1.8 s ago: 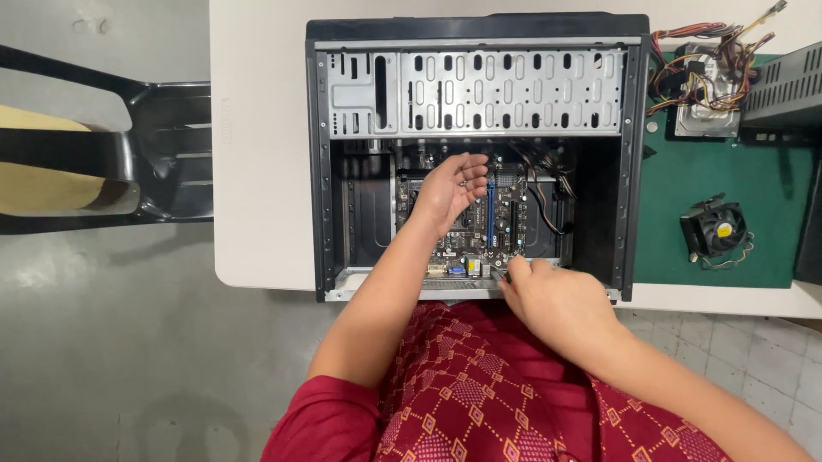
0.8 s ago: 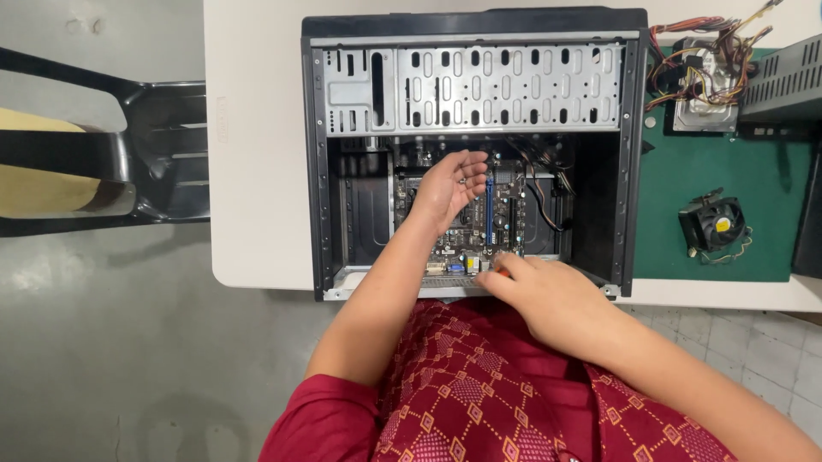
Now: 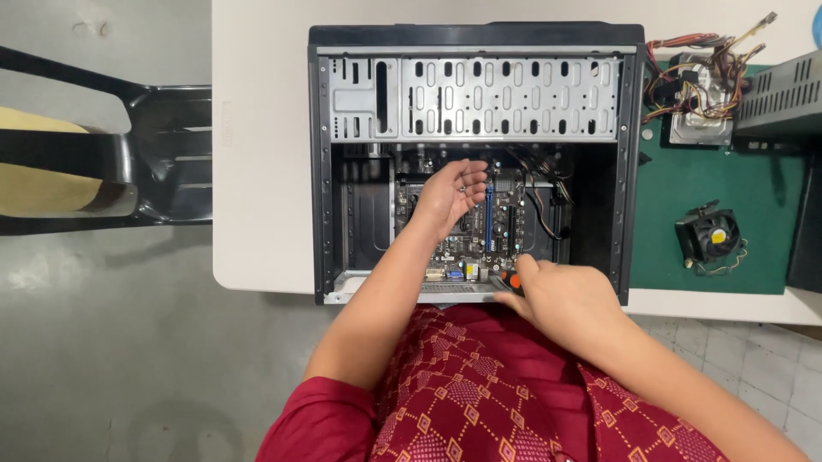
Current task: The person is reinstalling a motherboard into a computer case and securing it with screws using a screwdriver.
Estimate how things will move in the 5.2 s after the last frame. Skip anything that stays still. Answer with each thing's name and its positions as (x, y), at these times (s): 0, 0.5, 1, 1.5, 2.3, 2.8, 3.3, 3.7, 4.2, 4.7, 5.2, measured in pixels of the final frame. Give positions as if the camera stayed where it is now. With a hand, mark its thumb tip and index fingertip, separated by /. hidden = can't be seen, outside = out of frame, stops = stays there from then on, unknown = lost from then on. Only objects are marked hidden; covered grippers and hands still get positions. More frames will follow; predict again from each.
black and orange screwdriver: (510, 278) (504, 280) (503, 280) (528, 263) (562, 233) (553, 231) (556, 229) (551, 232) (558, 232) (564, 231) (569, 231)
small silver screws: (462, 190) (462, 188) (462, 188) (462, 186) (467, 186) (466, 186) (467, 182) (467, 183) (468, 180) (467, 178) (477, 181)
left hand: (465, 161)/(483, 165) (464, 159)/(482, 163) (465, 160)/(483, 164) (460, 159)/(479, 160) (470, 171)/(482, 159) (472, 175)/(480, 159) (469, 175)/(476, 157) (469, 175)/(474, 157) (472, 171)/(478, 154) (473, 165)/(484, 157) (483, 172)/(501, 173)
right hand: (506, 297)/(527, 275) (512, 291)/(517, 284) (518, 296)/(507, 271) (520, 272)/(541, 258) (594, 252)/(614, 237) (581, 254)/(602, 236) (586, 250)/(605, 235) (578, 256)/(600, 240) (589, 256)/(611, 238) (597, 257)/(618, 241) (600, 257)/(622, 241)

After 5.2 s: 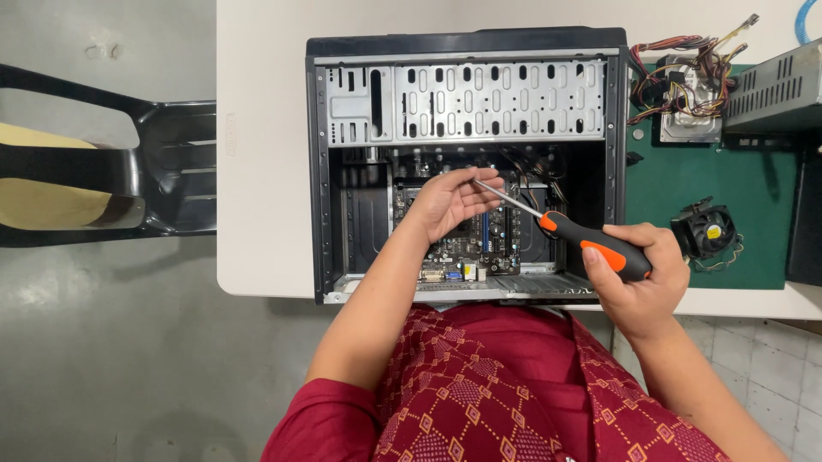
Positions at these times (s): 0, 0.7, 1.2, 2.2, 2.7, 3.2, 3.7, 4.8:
black and orange screwdriver: (560, 225) (560, 230) (559, 232) (561, 234) (463, 254) (424, 270) (420, 269) (368, 263)
left hand: (476, 171)/(494, 173) (465, 165)/(490, 169) (466, 162)/(485, 168) (434, 160)/(453, 158) (330, 205)/(343, 183) (301, 202)/(324, 194) stops
right hand: (591, 249)/(612, 233) (591, 257)/(613, 240) (591, 260)/(612, 243) (600, 259)/(621, 241) (477, 268)/(484, 243) (432, 285)/(434, 264) (424, 285)/(426, 266) (364, 273)/(368, 255)

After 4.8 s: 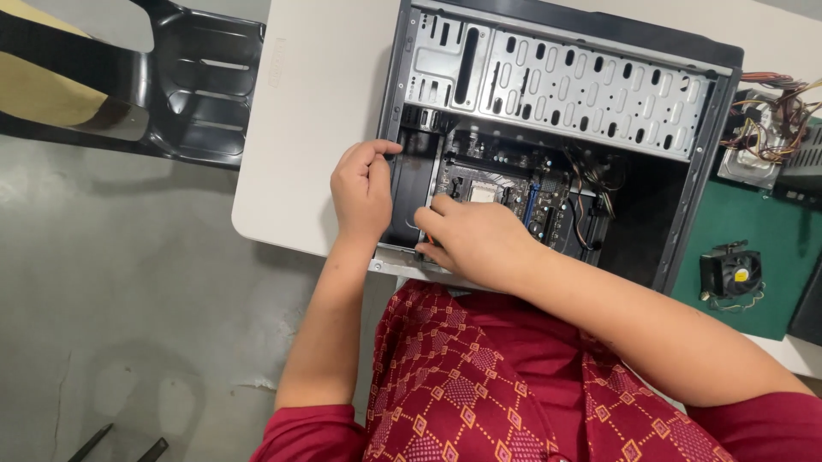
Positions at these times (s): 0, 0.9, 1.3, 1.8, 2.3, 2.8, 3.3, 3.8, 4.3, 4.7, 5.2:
black and orange screwdriver: (430, 239) (435, 243) (438, 236) (442, 227) hidden hidden hidden (443, 235) (446, 234) stops
right hand: (425, 248)/(431, 230) (447, 252)/(450, 233) (461, 256)/(430, 228) (445, 236)/(456, 212) (453, 252)/(441, 231) (452, 252)/(442, 235) (467, 243)/(437, 231) (447, 248)/(457, 226) (457, 256)/(455, 229) (473, 256)/(454, 243) (459, 243)/(467, 229)

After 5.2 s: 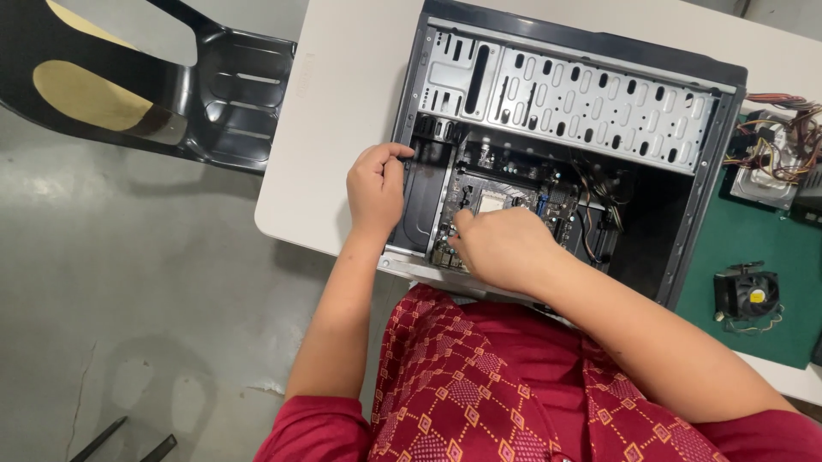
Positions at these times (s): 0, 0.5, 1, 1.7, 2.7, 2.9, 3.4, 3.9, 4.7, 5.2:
black and orange screwdriver: (457, 235) hidden hidden hidden (459, 244) hidden hidden hidden (455, 225) (526, 209)
left hand: (388, 160)/(411, 156) (388, 158)/(411, 155) (389, 160)/(411, 156) (389, 160)/(412, 156) (390, 160)/(412, 158) (390, 159)/(412, 157) (389, 159)/(412, 155) (390, 159)/(413, 155) (447, 173)/(462, 149) (480, 147)/(482, 149)
right hand: (464, 244)/(473, 233) (474, 265)/(453, 250) (451, 254)/(454, 241) (481, 255)/(462, 236) (453, 263)/(462, 229) (469, 258)/(464, 239) (456, 260)/(460, 246) (460, 266)/(458, 244) (444, 245)/(470, 224) (544, 202)/(549, 192)

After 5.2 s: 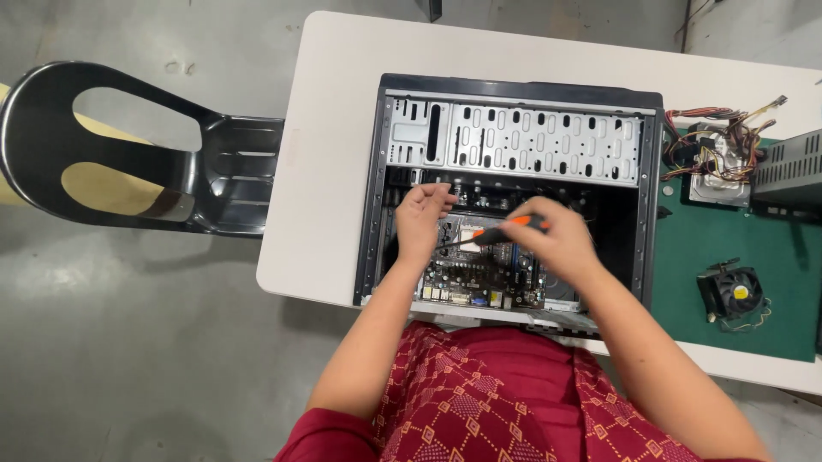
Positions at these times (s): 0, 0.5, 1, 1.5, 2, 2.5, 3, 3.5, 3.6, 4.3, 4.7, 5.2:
black and orange screwdriver: (491, 236) (548, 220) (548, 219) (548, 222) (545, 223) (541, 222) (538, 220) (517, 205) (500, 202) (452, 180) (450, 181) (431, 199)
right hand: (504, 228)/(509, 218) (610, 215)/(594, 221) (605, 215)/(594, 219) (606, 219)/(594, 222) (603, 222)/(590, 223) (598, 225)/(586, 223) (596, 225)/(583, 223) (537, 202)/(545, 190) (510, 199)/(521, 187) (435, 181)/(456, 180) (433, 184)/(454, 183) (437, 203)/(433, 184)

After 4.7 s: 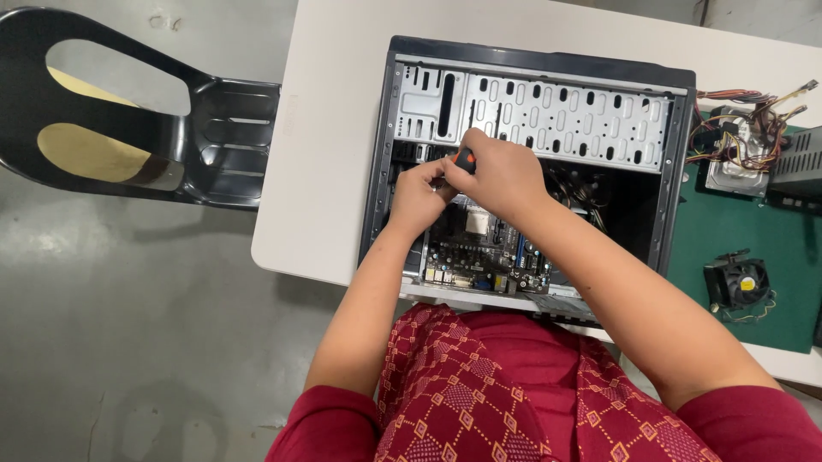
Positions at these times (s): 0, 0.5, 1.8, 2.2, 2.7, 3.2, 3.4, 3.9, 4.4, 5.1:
black and orange screwdriver: (464, 159) (442, 178) hidden (439, 179) (437, 181) (441, 178) (440, 177) stops
left hand: (463, 181)/(463, 163) (455, 180)/(455, 169) (448, 179)/(448, 174) (462, 183)/(457, 169) stops
right hand: (446, 161)/(467, 161) (450, 183)/(446, 162) (431, 178)/(450, 162) (433, 193)/(450, 166) (465, 190)/(442, 172) (457, 185)/(453, 179) (457, 177)/(460, 174) (456, 180)/(459, 173) (455, 183)/(463, 160) (450, 188)/(452, 176)

